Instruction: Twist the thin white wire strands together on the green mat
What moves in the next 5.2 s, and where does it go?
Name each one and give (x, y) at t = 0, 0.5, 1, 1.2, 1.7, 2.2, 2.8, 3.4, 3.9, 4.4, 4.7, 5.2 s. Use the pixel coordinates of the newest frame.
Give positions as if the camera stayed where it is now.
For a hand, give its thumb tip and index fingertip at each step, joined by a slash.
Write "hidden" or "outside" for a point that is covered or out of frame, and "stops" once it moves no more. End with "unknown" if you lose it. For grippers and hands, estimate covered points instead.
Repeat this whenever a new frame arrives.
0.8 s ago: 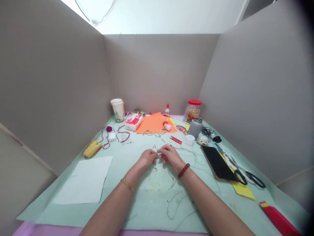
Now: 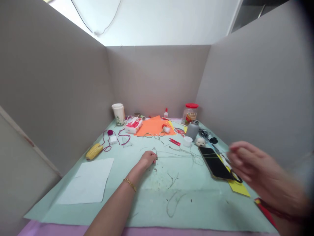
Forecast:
right hand: (236, 149)/(229, 152) (197, 150)/(194, 149) (162, 152)/(161, 154) (163, 151)/(162, 154) (165, 152)/(164, 154) (166, 152)/(165, 155) (167, 155)/(166, 159) (170, 150)/(169, 152) (160, 158)/(159, 157) (164, 153)/(163, 156) (163, 155)/(162, 158) (161, 155)/(158, 157)

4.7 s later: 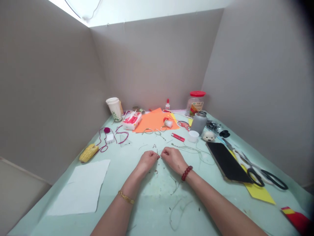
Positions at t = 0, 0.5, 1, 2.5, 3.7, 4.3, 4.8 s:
right hand: (164, 154)/(163, 158) (161, 155)/(159, 156) (162, 154)/(160, 156) (160, 150)/(159, 152) (167, 152)/(166, 151) (234, 137)/(240, 140) (178, 146)/(174, 146)

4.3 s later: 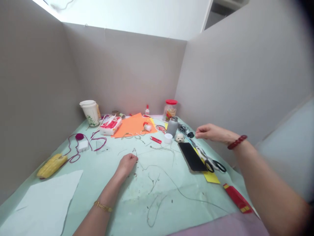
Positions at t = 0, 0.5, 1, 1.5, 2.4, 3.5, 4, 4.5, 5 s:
right hand: (194, 137)/(198, 139) (155, 148)/(151, 148) (140, 154)/(139, 157) (141, 154)/(140, 157) (141, 155)/(138, 157) (141, 155)/(140, 157) (141, 156)/(139, 158) stops

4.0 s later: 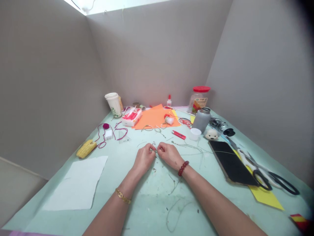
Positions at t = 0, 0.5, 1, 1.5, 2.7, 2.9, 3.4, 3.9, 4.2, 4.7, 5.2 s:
left hand: (152, 153)/(154, 151) (154, 151)/(155, 153) (153, 151)/(155, 153) (155, 152)/(155, 154) (152, 147)/(154, 158) (155, 151)/(154, 157) (152, 153)/(154, 153) (154, 155)/(155, 153) (154, 154)/(154, 157) (153, 152)/(153, 155) (153, 150)/(153, 157)
right hand: (161, 150)/(159, 153) (160, 150)/(157, 153) (160, 149)/(158, 154) (165, 151)/(163, 149) (154, 158)/(148, 158) (154, 163)/(148, 164) (162, 155)/(160, 159) (159, 153)/(158, 154) (159, 153)/(158, 155) (159, 154)/(157, 156) (157, 152)/(155, 155)

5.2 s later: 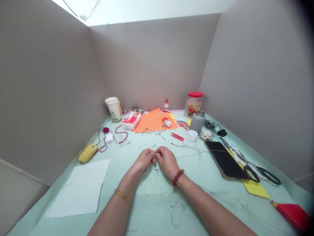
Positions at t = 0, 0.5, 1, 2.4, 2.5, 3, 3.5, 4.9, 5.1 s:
right hand: (158, 153)/(157, 156) (159, 155)/(157, 159) (161, 156)/(161, 156) (167, 149)/(166, 151) (163, 149)/(164, 150) (165, 150)/(166, 150) (163, 151)/(165, 144) (165, 158)/(160, 153) (160, 157)/(157, 154)

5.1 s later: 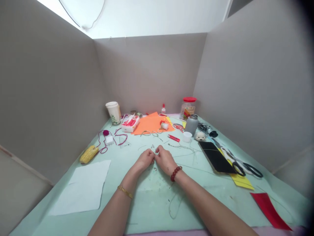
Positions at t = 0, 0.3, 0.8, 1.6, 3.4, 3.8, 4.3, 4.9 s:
right hand: (158, 156)/(155, 154) (160, 155)/(159, 158) (163, 149)/(163, 151) (159, 154)/(157, 154) stops

